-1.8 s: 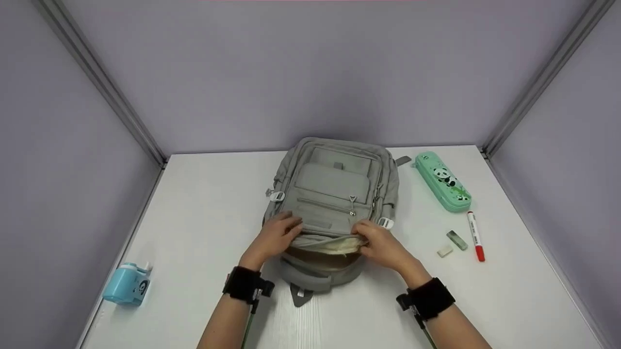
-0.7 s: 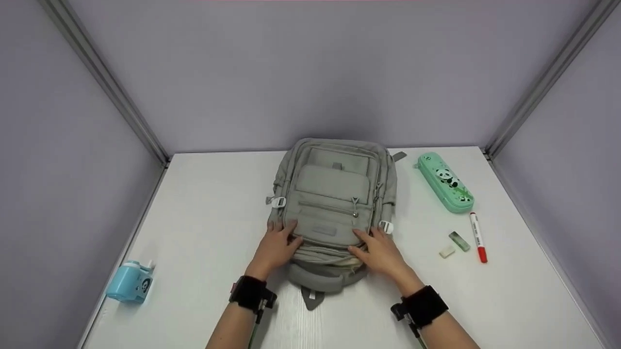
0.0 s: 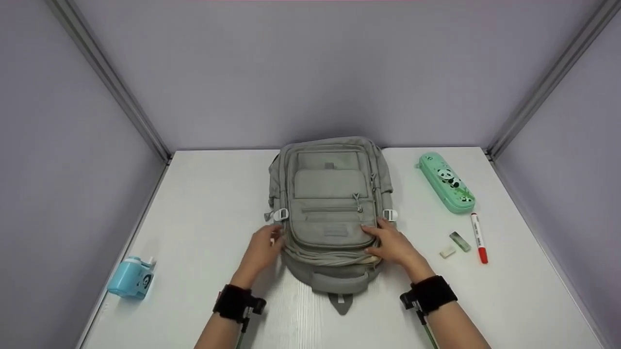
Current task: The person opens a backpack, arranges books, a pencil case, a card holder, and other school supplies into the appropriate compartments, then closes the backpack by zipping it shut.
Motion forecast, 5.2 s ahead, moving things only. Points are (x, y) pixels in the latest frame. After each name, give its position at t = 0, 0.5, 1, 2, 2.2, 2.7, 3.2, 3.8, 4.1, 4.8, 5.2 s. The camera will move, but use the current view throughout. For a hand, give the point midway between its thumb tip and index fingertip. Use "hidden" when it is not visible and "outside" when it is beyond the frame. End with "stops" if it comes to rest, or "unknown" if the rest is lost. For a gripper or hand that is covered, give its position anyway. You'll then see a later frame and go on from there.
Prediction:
left hand: (283, 232) (271, 211) (273, 216) (272, 242) (272, 245) (272, 255) (279, 270) (298, 274) (298, 271) (306, 260) (302, 257)
right hand: (363, 238) (333, 235) (324, 234) unknown

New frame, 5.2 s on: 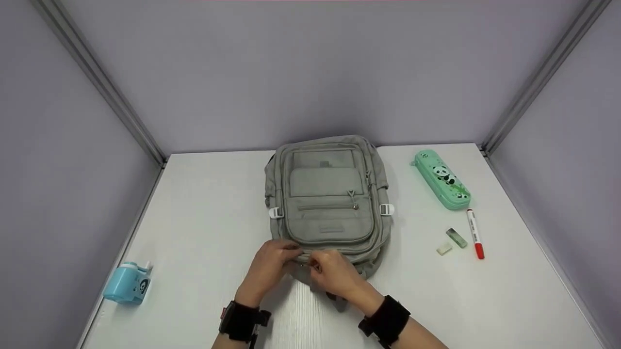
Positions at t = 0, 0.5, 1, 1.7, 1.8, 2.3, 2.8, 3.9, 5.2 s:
left hand: (297, 257) (296, 257) (296, 256) (305, 258) (317, 261) (335, 266) (334, 268) (334, 274) (336, 268)
right hand: (310, 268) (327, 269) (353, 272) (376, 264) (373, 264) (373, 263) (388, 252) (395, 205) (393, 193)

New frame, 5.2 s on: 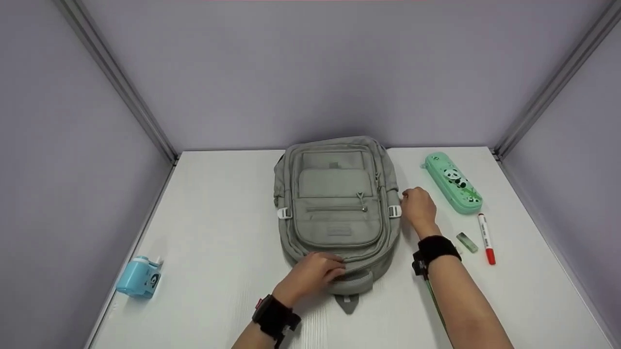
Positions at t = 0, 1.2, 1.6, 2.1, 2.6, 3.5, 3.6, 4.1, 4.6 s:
right hand: (403, 195) (380, 190) (382, 189) (386, 189) (385, 197) (392, 226) (392, 229) (391, 243) (381, 255)

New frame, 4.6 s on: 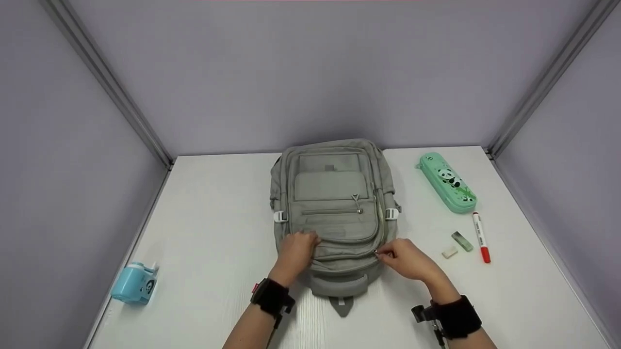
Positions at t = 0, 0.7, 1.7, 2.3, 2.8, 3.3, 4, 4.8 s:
left hand: (316, 241) (323, 243) (353, 265) (349, 265) (327, 265) (303, 264) (288, 256) (285, 252)
right hand: (377, 256) (360, 267) (361, 255) (360, 255) (361, 250) (362, 249) (363, 249) (345, 247)

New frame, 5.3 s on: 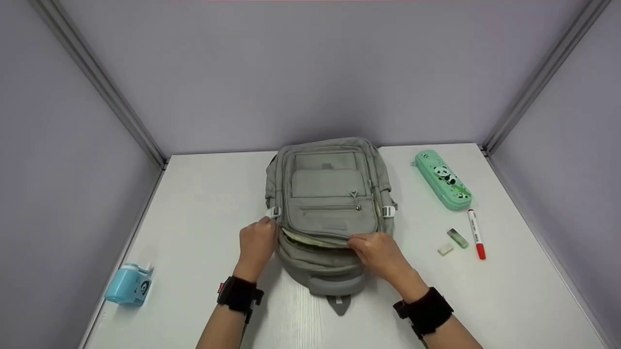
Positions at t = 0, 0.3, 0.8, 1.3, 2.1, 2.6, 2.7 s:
left hand: (269, 229) (269, 217) (267, 202) (268, 198) (317, 221) (310, 205) (308, 199)
right hand: (347, 246) (350, 247) (350, 246) (351, 243) (352, 212) (351, 194) (351, 190)

